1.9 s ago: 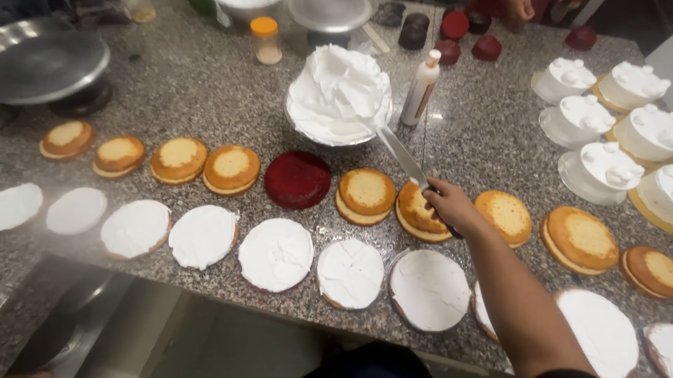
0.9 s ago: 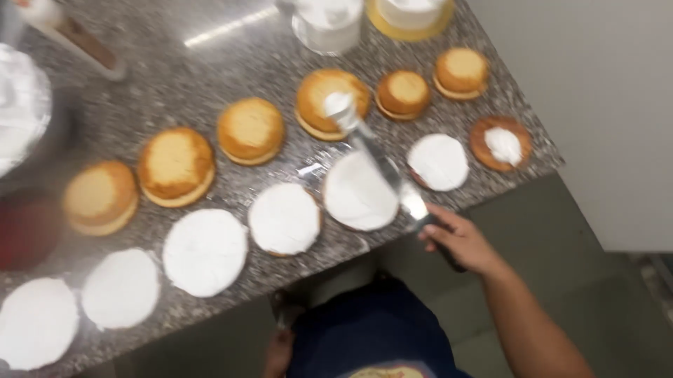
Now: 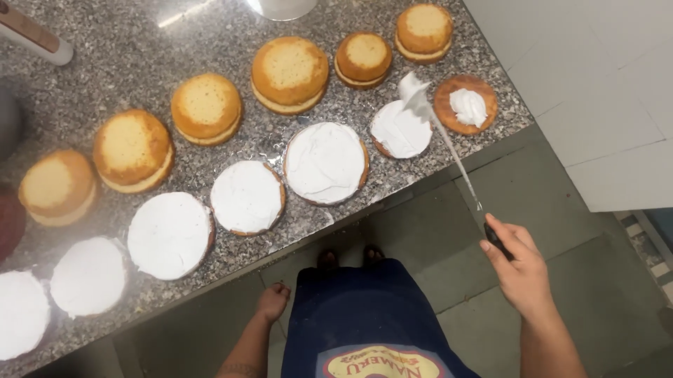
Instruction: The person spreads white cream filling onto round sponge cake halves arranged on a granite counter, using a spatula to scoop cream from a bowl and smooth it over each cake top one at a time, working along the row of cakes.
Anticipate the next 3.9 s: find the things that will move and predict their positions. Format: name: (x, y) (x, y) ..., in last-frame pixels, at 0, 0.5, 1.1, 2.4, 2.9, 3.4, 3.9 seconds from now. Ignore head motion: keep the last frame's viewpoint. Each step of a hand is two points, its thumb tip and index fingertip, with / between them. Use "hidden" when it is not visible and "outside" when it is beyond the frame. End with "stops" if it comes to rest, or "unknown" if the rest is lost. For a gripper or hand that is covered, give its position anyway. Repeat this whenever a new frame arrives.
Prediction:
metal icing spatula with black handle: (464, 174) (416, 194) (396, 188) (414, 210) (438, 173) (453, 179) (446, 195)
left hand: (288, 287)/(287, 290) (290, 298)/(289, 303) (287, 304)/(288, 309) (288, 302)/(288, 307) (289, 302)/(290, 307) (287, 302)/(289, 308) (287, 296)/(289, 301)
right hand: (482, 242)/(487, 214) (456, 238)/(451, 218) (434, 233)/(426, 203) (434, 245)/(426, 220) (456, 218)/(453, 193) (471, 223)/(470, 197) (465, 232)/(462, 208)

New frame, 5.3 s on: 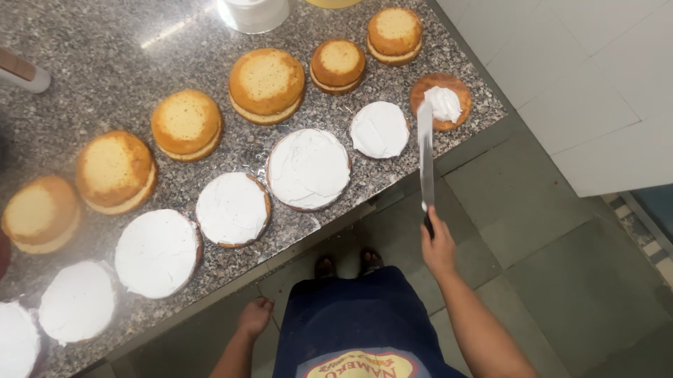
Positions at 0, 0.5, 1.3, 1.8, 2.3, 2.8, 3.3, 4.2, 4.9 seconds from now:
metal icing spatula with black handle: (427, 181) (420, 197) (441, 269) (463, 214) (474, 209) (461, 181) (410, 167) (420, 95) (440, 105)
left hand: (272, 301)/(272, 304) (282, 301)/(282, 304) (293, 301)/(292, 306) (296, 288)/(296, 291) (290, 297)/(289, 301) (295, 298)/(295, 302) (294, 296)/(295, 298) (290, 310)/(292, 315) (288, 318)/(292, 322)
right hand: (424, 227)/(433, 206) (426, 241)/(433, 226) (460, 288)/(459, 305) (482, 246)/(480, 265) (492, 267)/(488, 266) (446, 237)/(447, 236) (428, 233)/(436, 224) (474, 86)/(437, 85) (476, 83)/(469, 78)

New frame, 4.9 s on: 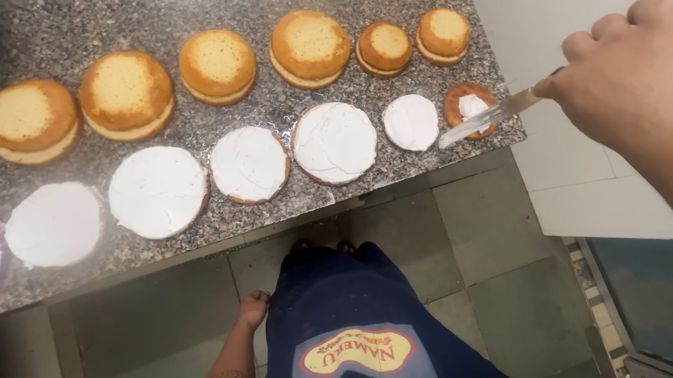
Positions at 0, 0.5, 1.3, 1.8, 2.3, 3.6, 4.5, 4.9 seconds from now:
metal icing spatula with black handle: (515, 105) (480, 95) (408, 78) (391, 118) (449, 58) (406, 179) (386, 177) (386, 207)
left hand: (268, 293)/(269, 298) (267, 299)/(271, 302) (264, 306)/(269, 308) (269, 304)/(274, 305) (267, 302)/(269, 310) (271, 299)/(269, 301) (250, 318)/(248, 320) (217, 325)/(212, 326)
right hand: (563, 91)/(550, 86) (527, 80)/(516, 87) (455, 71)/(426, 64) (434, 103)/(437, 108) (506, 51)/(480, 37) (438, 225)/(429, 200) (415, 222)/(411, 202) (401, 256)/(403, 231)

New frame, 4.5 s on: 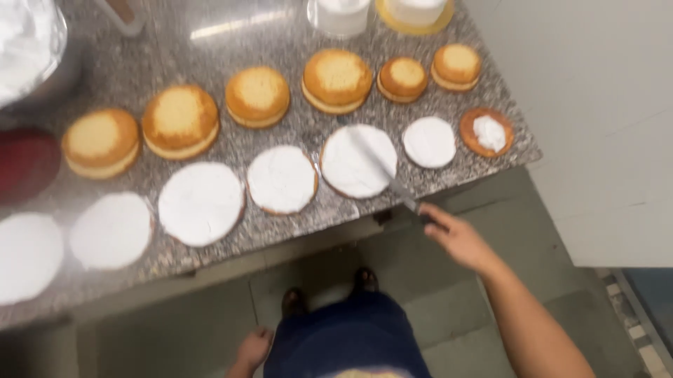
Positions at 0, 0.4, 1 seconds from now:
metal icing spatula with black handle: (400, 189) (401, 219) (371, 240)
left hand: (269, 333)/(267, 335) (237, 340)/(232, 341) (258, 333)/(261, 338)
right hand: (429, 232)/(424, 213) (416, 267)/(418, 243) (394, 284)/(389, 257)

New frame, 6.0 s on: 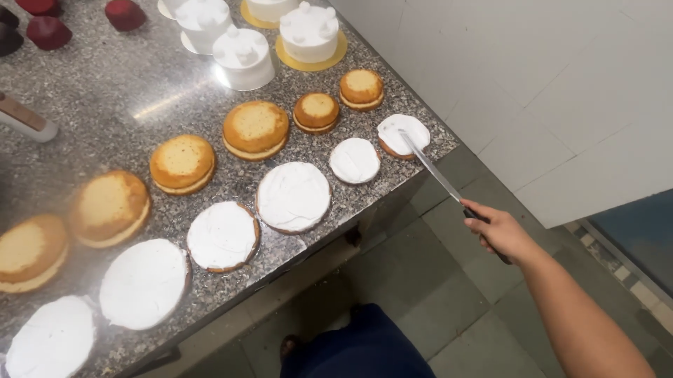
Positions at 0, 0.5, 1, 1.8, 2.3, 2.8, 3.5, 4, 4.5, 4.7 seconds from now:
metal icing spatula with black handle: (452, 192) (450, 183) (459, 179) (484, 140) (454, 86) (416, 63) (440, 38) (449, 61) (448, 80) (458, 99)
right hand: (466, 221)/(463, 199) (468, 216)/(462, 195) (477, 208)/(468, 188) (508, 162)/(513, 143) (491, 78)/(475, 74) (445, 39)/(419, 57) (456, 26)/(448, 32) (458, 37)/(454, 51) (495, 61)/(474, 62) (501, 102)/(486, 92)

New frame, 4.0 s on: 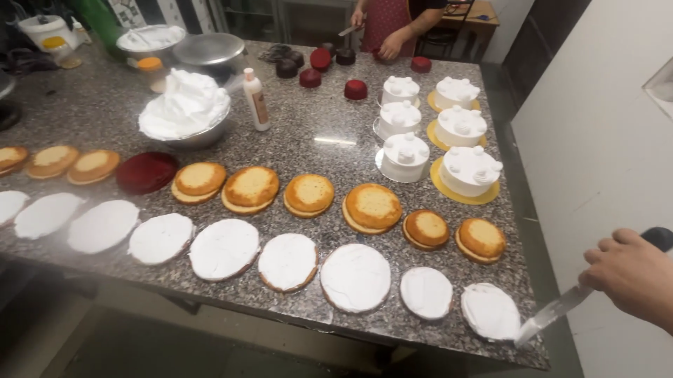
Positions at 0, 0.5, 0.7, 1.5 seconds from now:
metal icing spatula with black handle: (580, 292) (571, 309) (574, 338) outside
right hand: (607, 277)/(594, 287) (650, 338)/(621, 316) outside/(621, 362) outside

